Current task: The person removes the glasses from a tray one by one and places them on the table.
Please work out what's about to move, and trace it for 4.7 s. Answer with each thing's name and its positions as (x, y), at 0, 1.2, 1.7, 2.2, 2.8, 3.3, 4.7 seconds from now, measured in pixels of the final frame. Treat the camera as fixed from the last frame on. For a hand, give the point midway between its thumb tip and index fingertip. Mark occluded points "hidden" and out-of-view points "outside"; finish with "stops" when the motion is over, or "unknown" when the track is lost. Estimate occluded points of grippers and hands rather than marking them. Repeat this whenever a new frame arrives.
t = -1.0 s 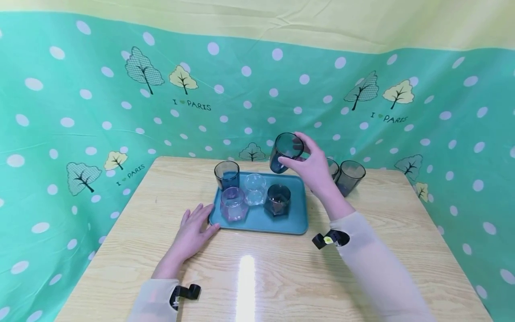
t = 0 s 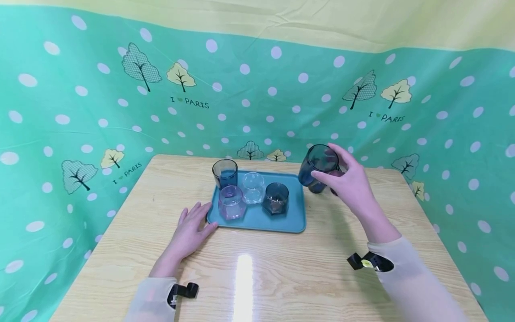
tall smoky gray glass: (317, 165) (349, 186) (361, 187) (370, 187) (374, 184) (373, 183) (369, 182)
right hand: (319, 156) (353, 175) (367, 176) (376, 175) (382, 172) (380, 171) (377, 170)

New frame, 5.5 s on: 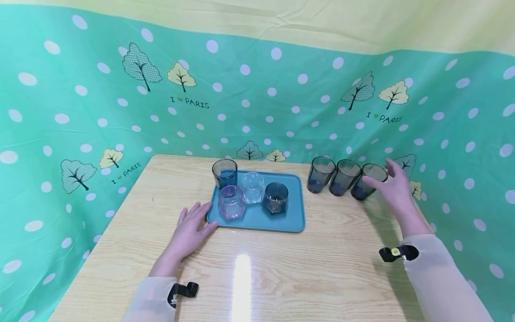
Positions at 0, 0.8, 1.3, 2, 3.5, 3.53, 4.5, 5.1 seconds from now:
right hand: (376, 166) (353, 148) (328, 146) (292, 148) (241, 155) (240, 155) (224, 165) (221, 167)

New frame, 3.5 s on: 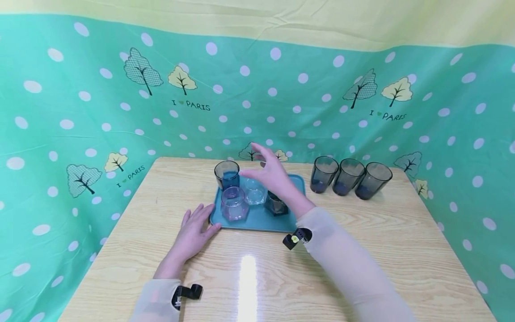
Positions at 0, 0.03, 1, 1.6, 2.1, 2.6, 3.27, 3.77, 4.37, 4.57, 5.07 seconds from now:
right hand: (242, 156) (241, 156) (226, 166) (223, 168) (222, 170) (222, 170) (222, 170) (221, 169) (221, 169) (221, 167) (220, 161)

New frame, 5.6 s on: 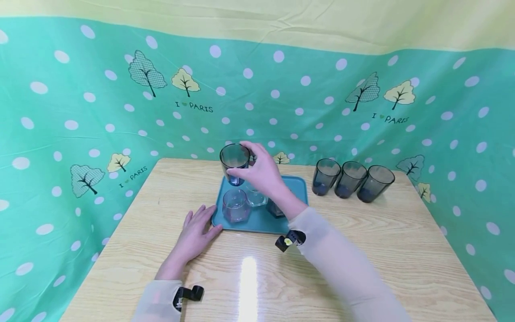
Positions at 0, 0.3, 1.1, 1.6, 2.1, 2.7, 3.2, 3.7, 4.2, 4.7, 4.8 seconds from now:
tall smoky gray glass: (235, 164) (247, 160) (277, 162) (302, 166) (327, 172) (350, 181) (367, 189) (384, 194) (397, 196) (406, 194) (407, 194)
right hand: (230, 155) (242, 152) (273, 154) (300, 158) (328, 163) (352, 171) (370, 179) (389, 182) (405, 185) (416, 184) (417, 183)

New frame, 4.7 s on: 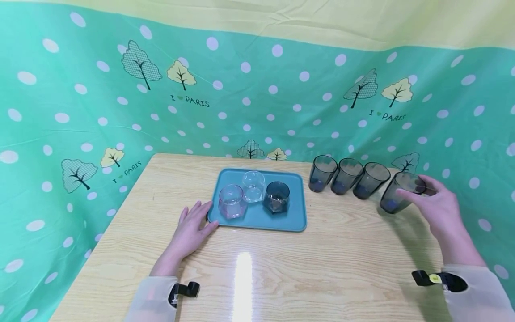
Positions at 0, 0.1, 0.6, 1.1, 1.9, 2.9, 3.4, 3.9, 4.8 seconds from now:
right hand: (411, 182) (412, 181) (414, 177) (412, 175) (407, 173) (409, 173) (414, 168) (403, 159) (359, 157)

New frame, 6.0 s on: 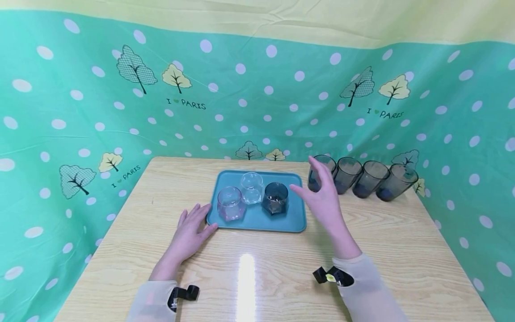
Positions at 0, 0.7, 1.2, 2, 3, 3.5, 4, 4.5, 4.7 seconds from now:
right hand: (298, 170) (279, 182) (275, 187) (272, 192) stops

